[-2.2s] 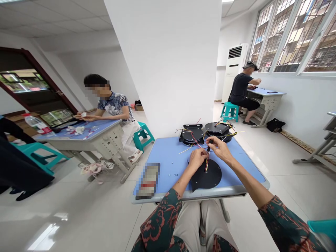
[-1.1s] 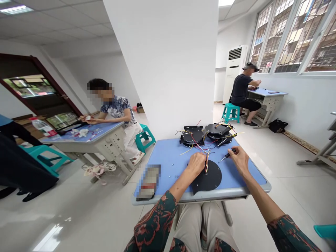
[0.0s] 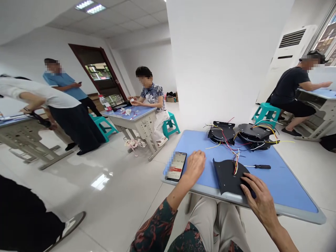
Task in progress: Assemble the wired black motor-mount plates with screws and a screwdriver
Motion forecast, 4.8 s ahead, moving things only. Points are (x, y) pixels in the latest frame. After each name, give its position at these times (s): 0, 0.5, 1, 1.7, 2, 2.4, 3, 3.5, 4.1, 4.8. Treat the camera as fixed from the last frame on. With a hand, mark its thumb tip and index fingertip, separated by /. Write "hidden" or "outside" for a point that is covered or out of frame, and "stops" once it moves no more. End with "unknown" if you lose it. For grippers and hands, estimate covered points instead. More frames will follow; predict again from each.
black round mount plate with flange: (233, 176) (233, 177) (233, 177) (232, 175) (233, 174) (236, 171) (237, 171) (232, 150) (226, 132) (227, 123)
tan disc with white rim and wires: hidden hidden hidden hidden hidden (233, 180) (234, 183) (225, 167) (210, 163) (196, 154)
left hand: (205, 159)/(206, 159) (196, 166)/(198, 168) (221, 177)/(214, 167) (223, 176)/(218, 169) (226, 172)/(222, 170) (224, 172)/(218, 170) (238, 180)/(229, 167) (228, 171)/(218, 159) (208, 167)/(203, 153) (195, 158)/(191, 145)
right hand: (242, 186)/(239, 179) (247, 185)/(244, 179) (247, 179)/(248, 178) (242, 180)/(250, 184) (243, 180)/(250, 183) (245, 177)/(246, 177) (246, 173)/(248, 176) (246, 165)/(249, 163) (240, 146)/(245, 145) (237, 134)/(241, 134)

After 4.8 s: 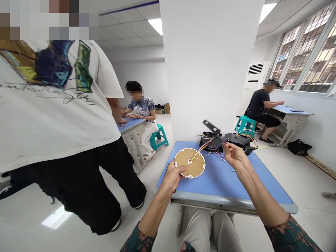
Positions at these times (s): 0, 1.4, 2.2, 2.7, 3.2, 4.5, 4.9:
black round mount plate with flange: (215, 133) (182, 143) stops
black wired mount plate assembly: (211, 141) (211, 141) (211, 141) (211, 141) (211, 141) (211, 139) (215, 161)
left hand: (189, 167)/(185, 155) (180, 147)/(177, 144) (175, 142)/(175, 141) (180, 142)/(179, 142) unknown
right hand: (224, 142)/(228, 141) (186, 147)/(189, 147) (187, 147)/(186, 150) (187, 146)/(187, 148) (196, 152)/(198, 154) (216, 144)/(217, 140) (223, 173)/(222, 168)

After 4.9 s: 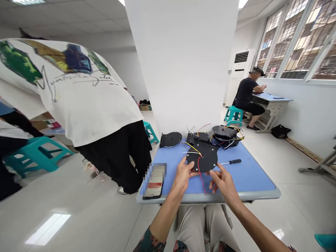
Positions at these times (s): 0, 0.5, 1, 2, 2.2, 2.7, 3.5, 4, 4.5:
black-handled screwdriver: (233, 162) (235, 162) (249, 145) (218, 145) (218, 145) (216, 145) stops
black wired mount plate assembly: (202, 156) (209, 169) (212, 165) (215, 167) stops
left hand: (196, 161)/(193, 155) (201, 170)/(199, 162) (200, 162)/(202, 159) (210, 153)/(215, 153) (210, 153)/(215, 153) (211, 153)/(215, 153) (213, 154)/(216, 153) stops
right hand: (210, 168)/(210, 162) (239, 164)/(234, 162) (252, 142)/(252, 144) (216, 141)/(216, 142) (217, 141)/(217, 142) (215, 143)/(213, 141) stops

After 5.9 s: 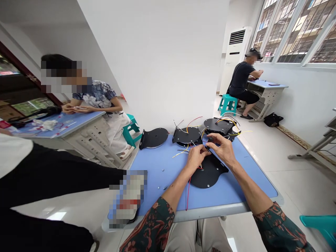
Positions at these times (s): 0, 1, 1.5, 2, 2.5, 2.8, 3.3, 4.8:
black-handled screwdriver: (208, 144) (223, 146) (226, 158) (226, 158) (224, 159) (221, 157) (222, 158) (223, 155)
left hand: (209, 151)/(208, 153) (210, 154)/(214, 153) (213, 166)/(219, 164) (213, 166)/(219, 166) (214, 166)/(219, 166) (217, 165)/(219, 167) (220, 166)/(219, 168) (221, 166)/(222, 166)
right hand: (207, 142)/(207, 138) (221, 141)/(220, 138) (226, 152)/(225, 149) (226, 153)/(225, 150) (224, 154)/(221, 151) (218, 155)/(215, 153) (219, 153)/(218, 149) (227, 155)/(220, 148)

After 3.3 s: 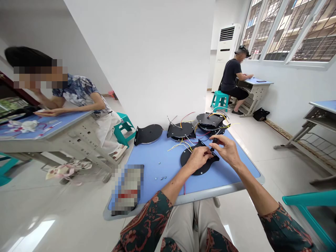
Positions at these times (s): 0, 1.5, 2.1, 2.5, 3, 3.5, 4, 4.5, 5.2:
black-handled screwdriver: (213, 147) (214, 145) (211, 146) (213, 146) (215, 145) (212, 145) (214, 146) (222, 147) (208, 157)
left hand: (212, 156)/(211, 157) (213, 155)/(214, 156) (214, 156)/(214, 155) (215, 155)/(212, 155) (215, 156)/(213, 154) (214, 155)/(213, 154) (214, 154)/(214, 154) (205, 156)/(206, 157) (167, 169)/(171, 168)
right hand: (210, 143)/(209, 140) (217, 144)/(211, 138) (214, 145)/(211, 137) (214, 143)/(211, 138) (216, 143)/(218, 136) (214, 144)/(211, 135) (214, 144)/(212, 138) (224, 143)/(224, 136) (210, 157)/(207, 151)

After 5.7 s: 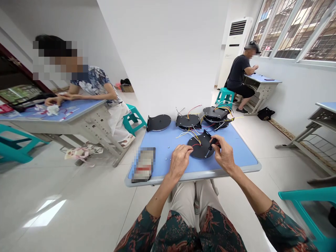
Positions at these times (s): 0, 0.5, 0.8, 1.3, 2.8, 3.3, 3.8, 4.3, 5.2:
left hand: (190, 149)/(194, 151) (205, 152)/(209, 151) (207, 153)/(209, 154) (207, 153)/(206, 156) (211, 152)/(205, 155) (211, 153)/(206, 155) (209, 153)/(207, 156) (211, 153)/(206, 155) (209, 155)/(206, 156)
right hand: (213, 144)/(210, 138) (212, 146)/(206, 141) (211, 146)/(204, 141) (207, 141)/(212, 136) (209, 141)/(207, 142) (214, 143)/(206, 135) stops

